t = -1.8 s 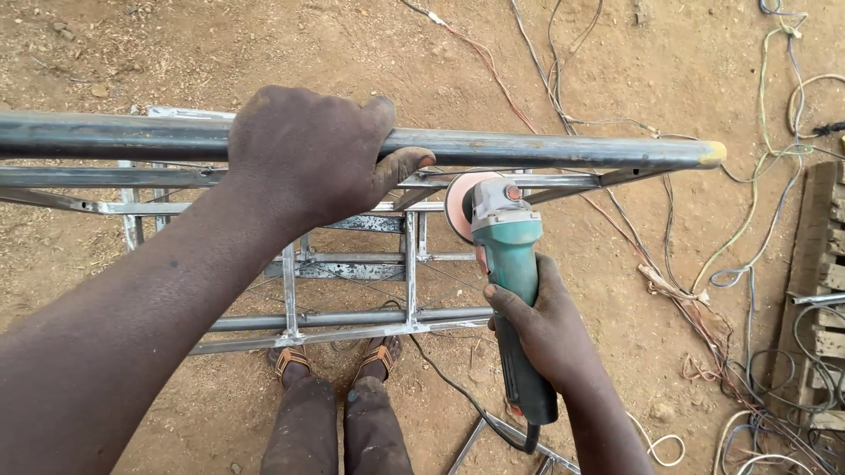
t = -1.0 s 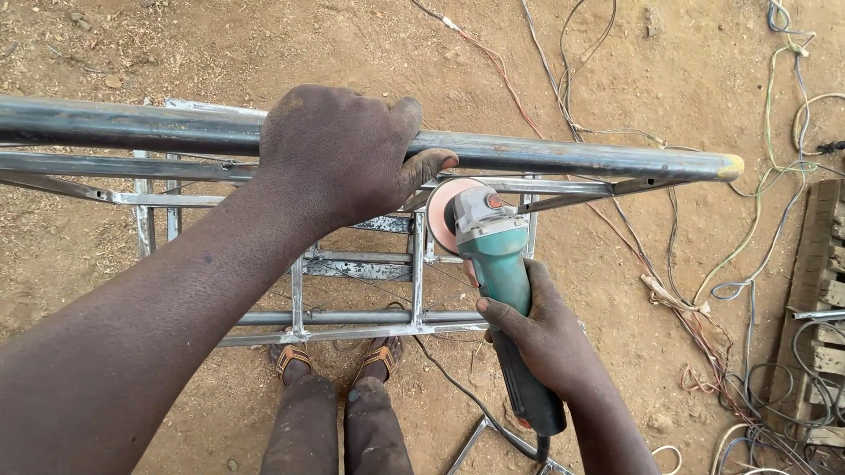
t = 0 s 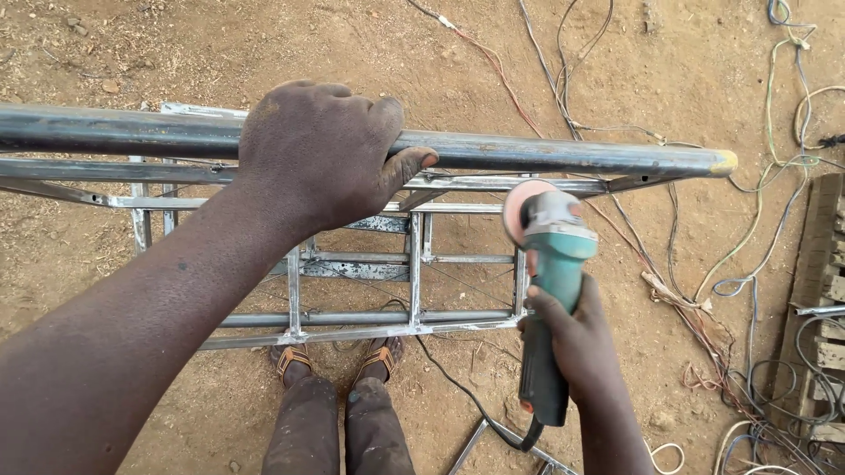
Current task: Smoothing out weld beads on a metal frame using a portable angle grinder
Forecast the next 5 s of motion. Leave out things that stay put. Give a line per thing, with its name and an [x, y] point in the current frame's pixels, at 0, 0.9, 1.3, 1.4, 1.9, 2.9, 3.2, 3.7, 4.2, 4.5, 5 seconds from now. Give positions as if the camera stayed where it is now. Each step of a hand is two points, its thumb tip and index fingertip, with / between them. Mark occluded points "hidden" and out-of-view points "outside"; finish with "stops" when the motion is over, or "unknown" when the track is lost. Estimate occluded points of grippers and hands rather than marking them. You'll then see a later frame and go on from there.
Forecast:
teal angle grinder: [554, 290] [651, 343] [654, 289] [645, 290] [642, 279] [635, 282] [621, 284] [796, 363] [808, 344] [798, 329] [739, 318]
welded steel frame with round top tube: [363, 201] [365, 189] [382, 201] [379, 210] [379, 199] [375, 206] [382, 201] [381, 230] [397, 232] [404, 228] [414, 206]
left hand: [435, 155]/[374, 138] [408, 186]/[344, 167] [383, 185]/[336, 167] [375, 188]/[332, 163] [364, 179]/[321, 152] [358, 182]/[311, 159] [370, 181]/[318, 161] [350, 220]/[334, 231] [353, 236]/[344, 246] [365, 230]/[351, 241] [388, 202]/[383, 210]
right hand: [530, 292]/[545, 285] [629, 347]/[636, 326] [639, 282]/[646, 273] [636, 286]/[639, 273] [629, 279]/[626, 255] [638, 296]/[613, 255] [622, 288]/[610, 259] [768, 347]/[779, 342] [771, 327]/[796, 320] [767, 317]/[790, 315] [711, 313]/[733, 307]

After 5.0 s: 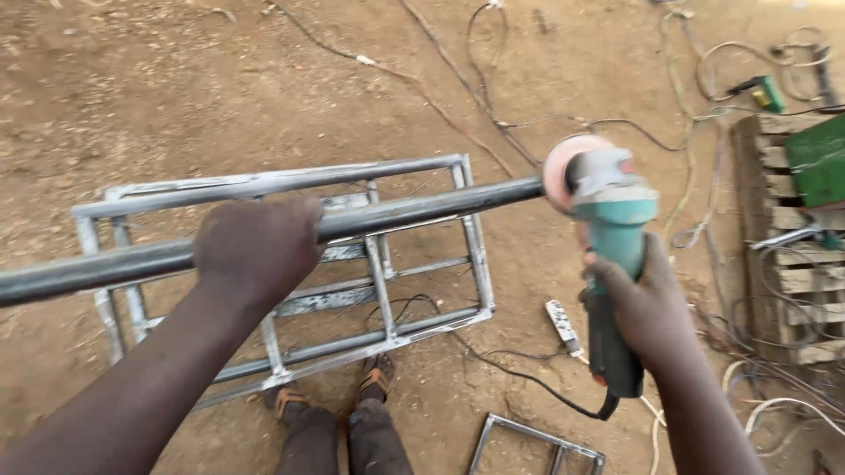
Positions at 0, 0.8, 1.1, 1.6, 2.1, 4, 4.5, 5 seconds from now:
teal angle grinder: [615, 257] [587, 323] [460, 396] [453, 420] [490, 441] [361, 364] [401, 366] [354, 363]
welded steel frame with round top tube: [323, 227] [281, 234] [282, 236] [319, 245] [370, 218] [299, 214] [309, 235] [270, 223]
left hand: [297, 228]/[297, 236] [263, 168]/[283, 181] [278, 222]/[289, 205] [280, 267]/[284, 273] [347, 151]/[338, 144] [156, 324]/[89, 320] [161, 335]/[155, 335] [125, 347]/[116, 343]
right hand: [590, 258]/[613, 250] [573, 321]/[562, 316] [454, 401]/[448, 404] [443, 437]/[447, 426] [490, 452]/[492, 435] [341, 381]/[365, 358] [373, 299]/[352, 323] [357, 345]/[345, 356]

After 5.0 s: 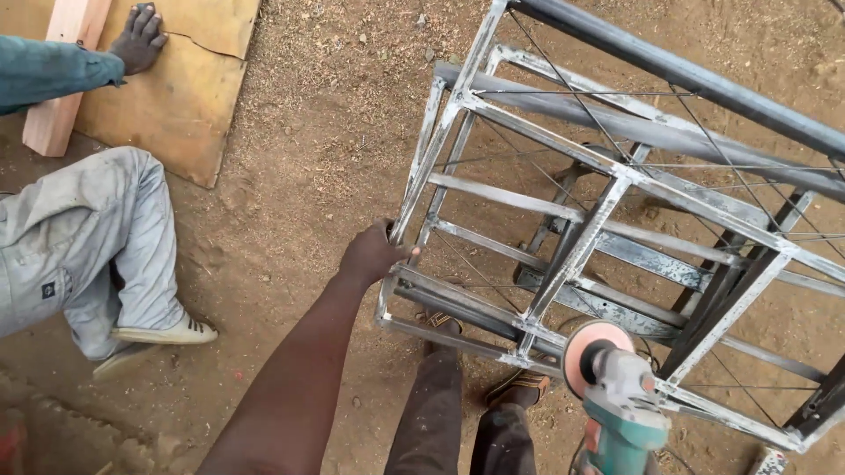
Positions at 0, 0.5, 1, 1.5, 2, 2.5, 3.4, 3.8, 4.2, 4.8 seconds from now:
teal angle grinder: [621, 442] [570, 410] [505, 398] [506, 401] [527, 428] [541, 439] [628, 295] [650, 273] [638, 265] [553, 219]
welded steel frame with round top tube: [660, 237] [672, 241] [664, 252] [666, 254] [673, 254] [683, 251] [694, 251] [689, 250] [677, 243] [673, 244]
left hand: [415, 260]/[399, 242] [396, 243]/[400, 255] [331, 300]/[377, 304] [338, 299]/[348, 324] [405, 242]/[399, 240] [396, 252]/[388, 244] [400, 259]/[394, 247] stops
right hand: [641, 430]/[604, 418] [542, 427]/[576, 404] [484, 415]/[522, 379] [484, 422]/[520, 387] [503, 435]/[530, 427] [522, 435]/[540, 435] [601, 301]/[628, 295] [624, 269]/[658, 275] [603, 265]/[648, 264] [520, 222]/[568, 217]

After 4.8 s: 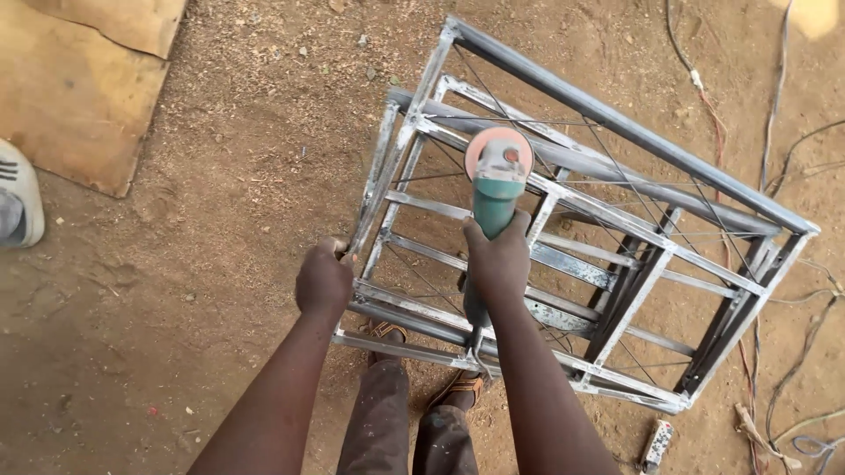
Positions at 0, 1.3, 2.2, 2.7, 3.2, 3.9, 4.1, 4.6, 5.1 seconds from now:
teal angle grinder: [492, 218] [436, 202] [424, 262] [404, 300] [405, 267] [464, 117] [452, 117] [457, 141] [393, 325]
welded steel frame with round top tube: [588, 237] [580, 233] [563, 244] [563, 244] [563, 244] [560, 220] [557, 217] [565, 219] [586, 244]
left hand: [352, 258]/[345, 250] [350, 270]/[345, 261] [295, 289]/[329, 287] [263, 319]/[319, 304] [313, 298]/[324, 305] [350, 288]/[334, 295] [345, 279]/[331, 293] [345, 287]/[343, 299] [250, 329]/[277, 324]
right hand: [465, 220]/[505, 216] [431, 224]/[449, 183] [430, 293]/[437, 250] [401, 334]/[421, 290] [397, 297]/[418, 260] [437, 128]/[462, 123] [429, 127]/[451, 117] [433, 150]/[449, 144] [389, 349]/[406, 321]

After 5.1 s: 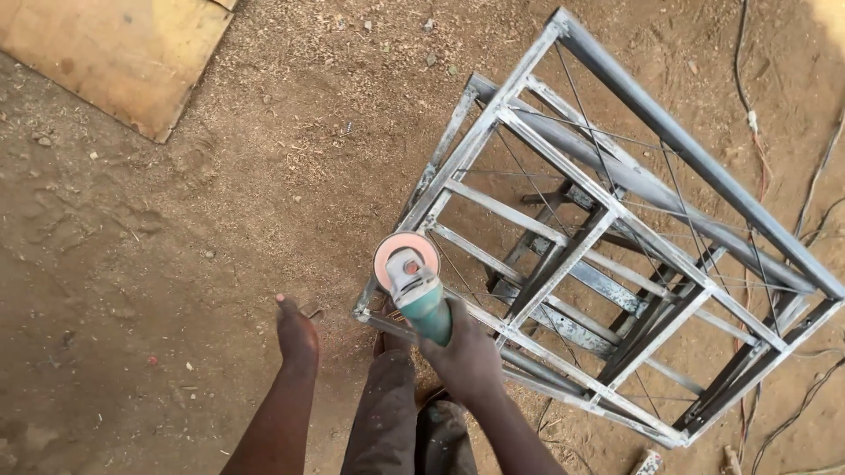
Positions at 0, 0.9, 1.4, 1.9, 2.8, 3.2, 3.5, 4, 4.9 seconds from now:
teal angle grinder: [429, 317] [426, 335] [443, 324] [445, 313] [439, 313] [443, 327] [433, 338] [432, 321] [623, 297]
welded steel frame with round top tube: [627, 264] [627, 264] [615, 279] [631, 272] [638, 274] [643, 274] [642, 277] [631, 274] [610, 253]
left hand: [278, 296]/[301, 296] [409, 359]/[431, 343] [457, 350]/[459, 362] [473, 322]/[478, 325] [469, 327]/[481, 322] [468, 323]/[470, 310] [466, 322]/[468, 310] [469, 326]/[472, 312] [451, 299]/[435, 304]
right hand: [423, 340]/[442, 314] [416, 351]/[441, 326] [431, 352]/[459, 318] [433, 341]/[461, 305] [431, 344]/[455, 298] [429, 356]/[455, 313] [421, 365]/[444, 326] [422, 347]/[445, 309] [598, 291]/[620, 300]

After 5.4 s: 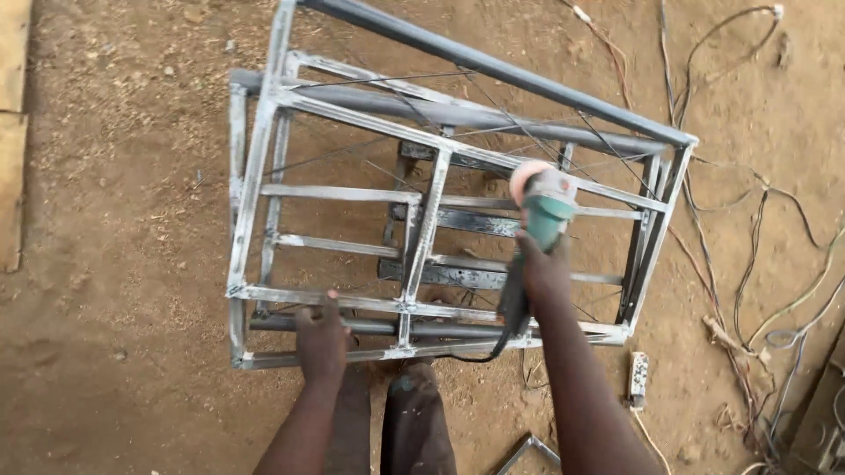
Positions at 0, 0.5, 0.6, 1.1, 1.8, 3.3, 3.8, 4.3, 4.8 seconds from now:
teal angle grinder: [537, 237] [488, 250] [520, 259] [463, 231] [673, 259] [647, 335] [638, 362] [682, 258] [703, 200]
welded steel frame with round top tube: [482, 191] [460, 200] [465, 201] [465, 199] [460, 200] [438, 190] [440, 194] [439, 199] [439, 201]
left hand: [327, 291]/[309, 311] [311, 307]/[312, 320] [310, 306]/[314, 320] [317, 301]/[323, 326] [303, 306]/[296, 314] [286, 315]/[276, 327] [291, 319]/[278, 319] [298, 342]/[277, 322] [298, 341]/[277, 329]
right hand: [515, 233]/[533, 235] [466, 260]/[499, 241] [492, 271]/[524, 257] [447, 248]/[478, 225] [656, 253]/[666, 262] [639, 328]/[639, 330] [634, 349]/[627, 354] [679, 248]/[671, 251] [696, 191]/[699, 204]

